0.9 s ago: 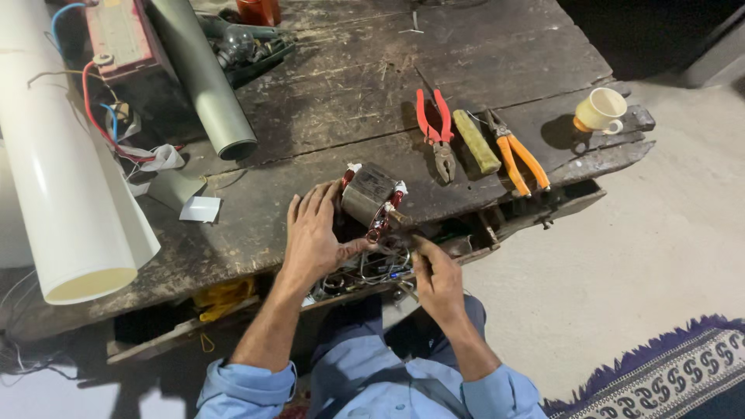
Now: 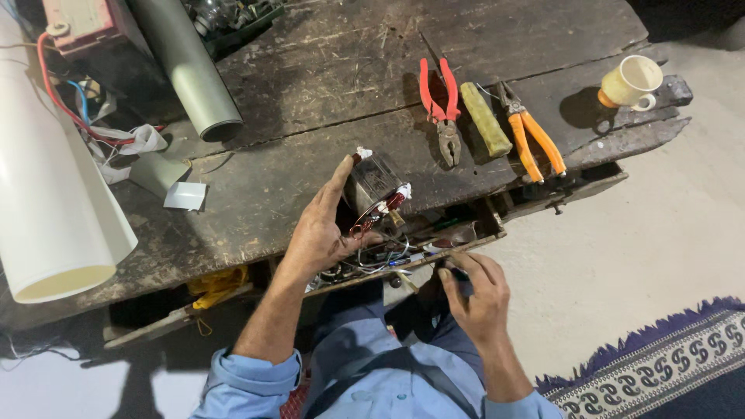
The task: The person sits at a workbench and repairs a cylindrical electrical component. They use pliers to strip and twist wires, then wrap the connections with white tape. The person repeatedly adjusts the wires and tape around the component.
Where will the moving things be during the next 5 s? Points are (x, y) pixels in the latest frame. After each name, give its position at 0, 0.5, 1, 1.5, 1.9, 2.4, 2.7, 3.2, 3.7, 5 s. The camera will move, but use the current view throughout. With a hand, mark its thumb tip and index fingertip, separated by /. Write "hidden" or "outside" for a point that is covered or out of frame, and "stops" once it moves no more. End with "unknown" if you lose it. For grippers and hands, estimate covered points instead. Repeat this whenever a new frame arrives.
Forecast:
left hand: (383, 239)/(346, 158) (373, 228)/(353, 165) (373, 233)/(353, 170) (376, 223)/(351, 160) (377, 224)/(351, 158) (380, 220)/(350, 158) (381, 223)/(350, 161) (416, 317)/(431, 305) (418, 275)/(423, 277) (374, 252)/(379, 259)
right hand: (444, 270)/(454, 252) (397, 239)/(406, 227) (391, 230)/(397, 217) (388, 249)/(394, 230) (407, 261)/(412, 253) (427, 269)/(426, 253) (419, 256)/(418, 241) (455, 312)/(455, 296) (506, 271)/(505, 264) (419, 260)/(420, 251)

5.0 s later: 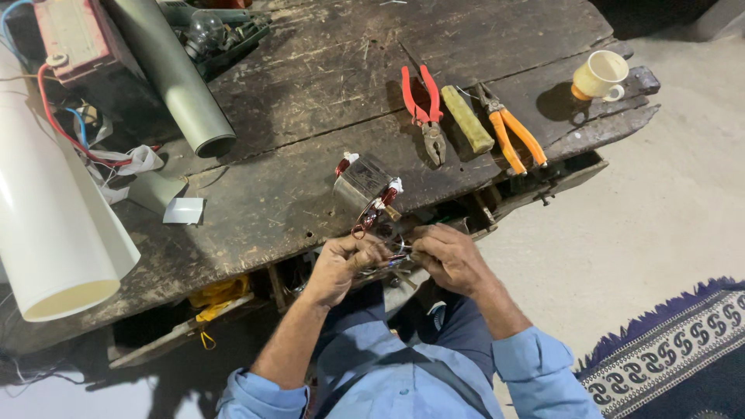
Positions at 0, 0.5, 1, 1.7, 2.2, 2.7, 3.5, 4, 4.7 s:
left hand: (370, 254)/(375, 261) (361, 234)/(366, 235) (332, 230)/(331, 221) (382, 197)/(356, 148) (357, 176)/(345, 140) (359, 175)/(368, 144) (332, 170)/(348, 165) (331, 166)/(343, 165) (329, 191)/(323, 174)
right hand: (414, 259)/(414, 250) (414, 257)/(415, 251) (428, 240)/(430, 239) (415, 238)/(416, 234) (402, 243)/(411, 244) (388, 236)/(394, 236) (396, 227)/(413, 210) (395, 220)/(394, 202) (401, 228)/(400, 209)

